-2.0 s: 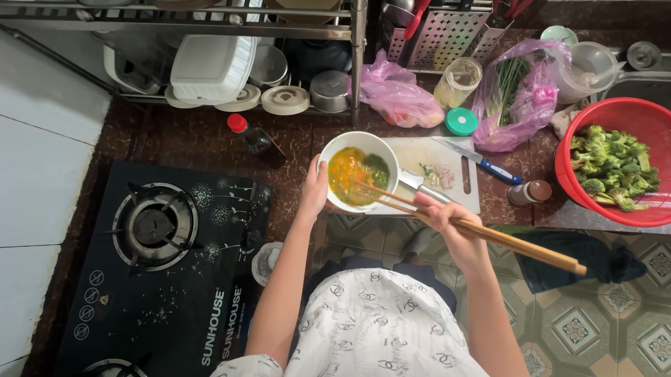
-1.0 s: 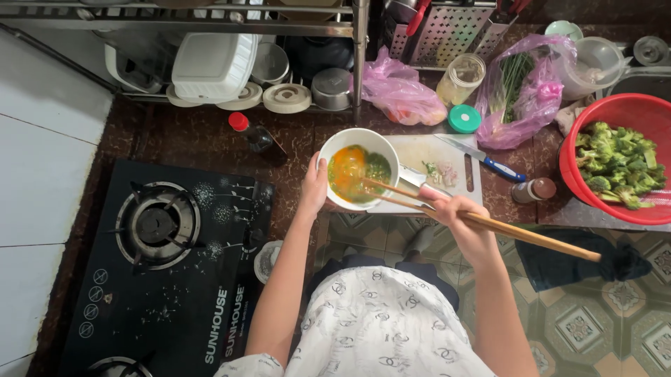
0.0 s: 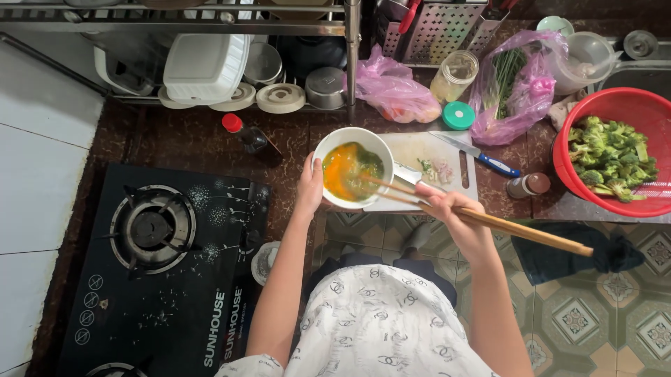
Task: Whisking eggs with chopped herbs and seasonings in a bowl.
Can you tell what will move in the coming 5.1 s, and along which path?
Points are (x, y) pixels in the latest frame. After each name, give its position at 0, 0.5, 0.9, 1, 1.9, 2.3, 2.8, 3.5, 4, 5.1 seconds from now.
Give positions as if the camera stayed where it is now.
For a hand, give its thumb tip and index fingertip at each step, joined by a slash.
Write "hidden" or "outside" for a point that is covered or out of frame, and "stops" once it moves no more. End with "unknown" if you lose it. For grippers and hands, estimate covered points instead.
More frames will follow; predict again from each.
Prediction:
pair of long wooden chopsticks: (475, 216) (478, 214) (478, 212) (477, 215) (475, 211) (478, 207) (478, 205) (479, 189) (480, 189) (492, 204)
right hand: (438, 198)/(439, 213) (442, 198)/(440, 211) (442, 196)/(443, 212) (443, 198)/(444, 214) (439, 194)/(440, 208) (441, 193)/(444, 206) (446, 193)/(450, 204) (433, 172)/(436, 185) (433, 172)/(435, 183) (441, 190)/(449, 205)

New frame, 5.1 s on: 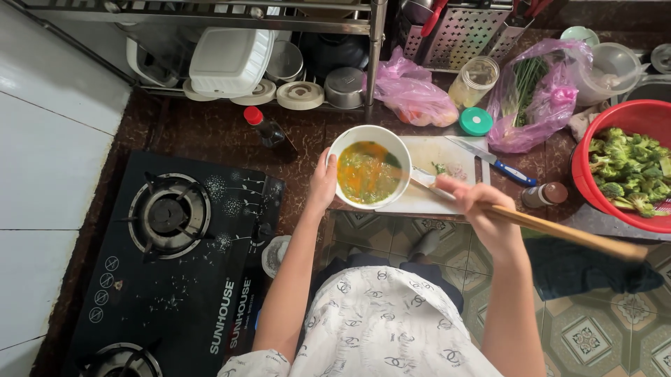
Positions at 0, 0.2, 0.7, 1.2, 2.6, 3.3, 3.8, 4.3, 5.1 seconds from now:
pair of long wooden chopsticks: (506, 214) (501, 216) (501, 208) (509, 206) (507, 203) (496, 208) (497, 212) stops
right hand: (455, 196)/(462, 212) (452, 196)/(456, 212) (455, 194)/(462, 210) (458, 193)/(464, 211) (460, 193)/(456, 197) (459, 198)/(462, 210) (456, 198)/(457, 211) (461, 199)/(465, 213) (459, 204)/(462, 215)

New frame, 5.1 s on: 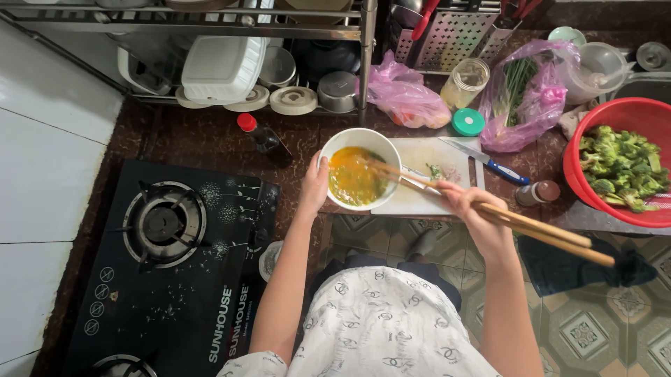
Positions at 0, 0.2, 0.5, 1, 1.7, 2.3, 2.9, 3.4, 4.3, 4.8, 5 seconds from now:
pair of long wooden chopsticks: (486, 209) (482, 210) (482, 215) (480, 212) (479, 208) (474, 222) (484, 221) (478, 213) (472, 223) (478, 223) (478, 224)
right hand: (454, 202)/(458, 213) (450, 202)/(452, 214) (451, 203)/(452, 215) (448, 198)/(449, 209) (452, 198)/(454, 210) (438, 208)/(442, 224) (444, 205)/(448, 220) stops

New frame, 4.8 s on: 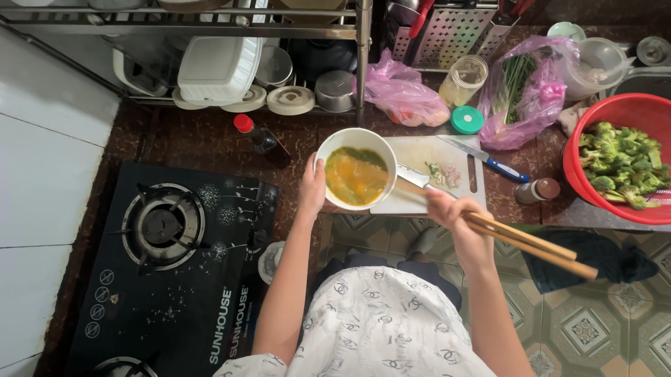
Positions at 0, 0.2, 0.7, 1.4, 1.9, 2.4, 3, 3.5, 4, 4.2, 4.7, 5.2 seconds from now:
pair of long wooden chopsticks: (475, 221) (475, 222) (468, 215) (469, 220) (475, 238) (482, 229) (474, 220) (470, 223) (475, 228) stops
right hand: (442, 202)/(444, 216) (444, 204)/(447, 218) (449, 204)/(449, 216) (444, 205)/(447, 219) (429, 223)/(438, 238) (443, 213)/(447, 226) (448, 207)/(451, 222) (443, 211)/(444, 223) (442, 205)/(442, 219) (442, 209)/(443, 222) stops

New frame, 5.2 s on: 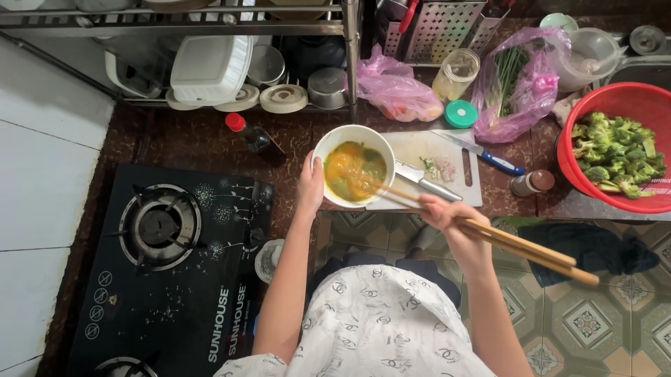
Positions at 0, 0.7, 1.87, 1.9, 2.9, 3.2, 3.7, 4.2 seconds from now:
pair of long wooden chopsticks: (470, 226) (481, 216) (466, 220) (468, 220) (468, 213) (473, 218) (467, 225) (477, 219)

